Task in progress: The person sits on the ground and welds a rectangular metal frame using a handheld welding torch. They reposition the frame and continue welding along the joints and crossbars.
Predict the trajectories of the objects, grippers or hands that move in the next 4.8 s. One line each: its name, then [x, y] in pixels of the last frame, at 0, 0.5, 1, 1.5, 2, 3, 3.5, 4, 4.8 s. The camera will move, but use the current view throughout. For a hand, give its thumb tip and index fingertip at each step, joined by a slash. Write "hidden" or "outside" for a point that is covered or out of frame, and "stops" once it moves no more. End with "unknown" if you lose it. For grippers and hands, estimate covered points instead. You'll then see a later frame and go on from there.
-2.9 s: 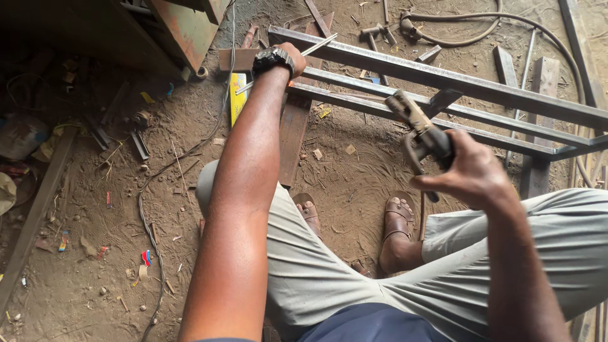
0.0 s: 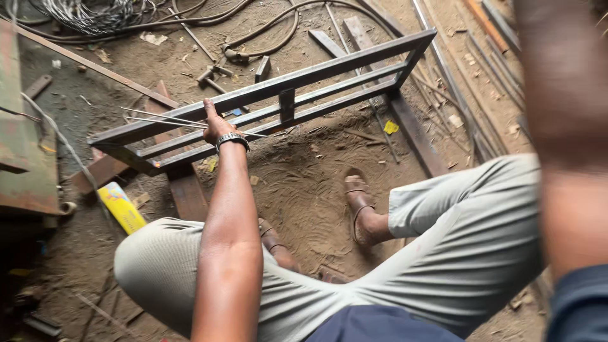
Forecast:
rectangular metal frame: [286, 105] [289, 98] [296, 121] [302, 151] [295, 138] [285, 100] [283, 100] [289, 94] [293, 100]
bunch of welding rods: [190, 123] [199, 110] [227, 168] [258, 216] [250, 205] [239, 143] [223, 130] [234, 84] [229, 82]
left hand: [203, 91]/[218, 115] [212, 82]/[217, 109] [226, 149]/[242, 161] [244, 198]/[263, 213] [236, 183]/[251, 198] [218, 130]/[234, 127] [246, 120]/[240, 123] [237, 95]/[225, 88] [246, 107]/[229, 100]
right hand: [398, 43]/outside [345, 40]/[345, 13] [339, 81]/[336, 62] [330, 123]/[320, 104] [324, 84]/[324, 89] [323, 60]/[326, 57] [326, 65]/[325, 58] [411, 60]/[410, 45] [454, 209]/[465, 213]

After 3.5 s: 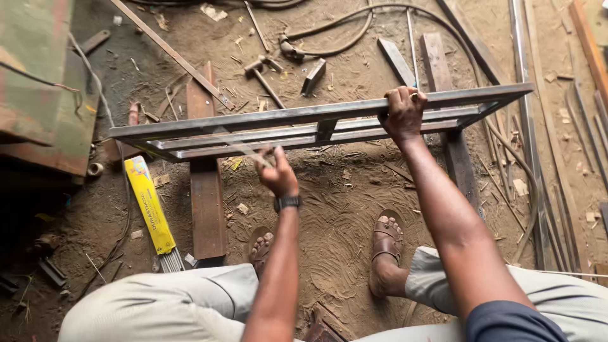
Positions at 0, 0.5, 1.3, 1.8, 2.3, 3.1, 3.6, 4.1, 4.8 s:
rectangular metal frame: [325, 127] [330, 133] [335, 136] [335, 145] [326, 139] [331, 142] [338, 139] stops
bunch of welding rods: [249, 152] [272, 108] [268, 103] [253, 127] [282, 107] [281, 104] [281, 102] [278, 104] [276, 103]
left hand: [276, 147]/[269, 147] [272, 121]/[262, 109] [279, 135]/[264, 121] [276, 150]/[269, 132] [278, 110]/[266, 110] [277, 113]/[270, 108] [287, 122]/[269, 111] stops
right hand: [384, 101]/[386, 93] [493, 133]/[498, 111] [485, 301]/[497, 309] [531, 302]/[547, 314] outside outside [583, 216]/outside [573, 214]/outside [580, 215]/outside

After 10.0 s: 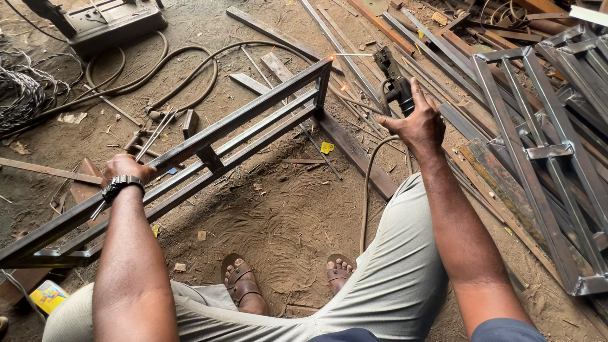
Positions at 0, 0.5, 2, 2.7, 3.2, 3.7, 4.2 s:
welding torch (electrode holder): [395, 83] [393, 84] [331, 142] [328, 139] stops
right hand: [378, 118]/[419, 77] [378, 122]/[416, 79] [338, 166]/[348, 146] [336, 163]/[345, 141] stops

